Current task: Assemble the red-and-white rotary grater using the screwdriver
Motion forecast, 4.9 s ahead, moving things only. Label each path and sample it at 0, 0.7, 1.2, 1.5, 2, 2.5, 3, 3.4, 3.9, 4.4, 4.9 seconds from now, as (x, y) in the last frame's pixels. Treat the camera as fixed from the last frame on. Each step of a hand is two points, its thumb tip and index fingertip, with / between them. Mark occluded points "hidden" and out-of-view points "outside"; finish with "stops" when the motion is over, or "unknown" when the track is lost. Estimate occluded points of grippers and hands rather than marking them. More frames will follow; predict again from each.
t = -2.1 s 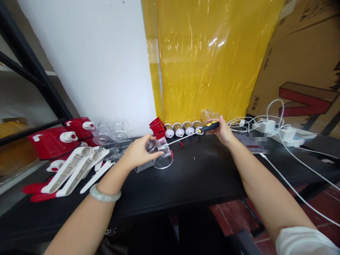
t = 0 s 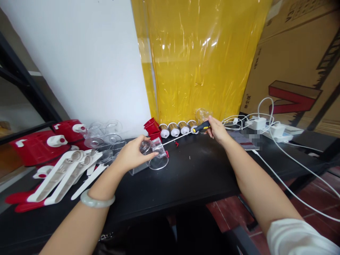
left hand: (157, 154)/(149, 143) (157, 154)/(149, 142) (157, 154)/(150, 142) (157, 154)/(144, 142) (157, 154)/(142, 144) (157, 154)/(143, 152) (157, 155)/(151, 156) stops

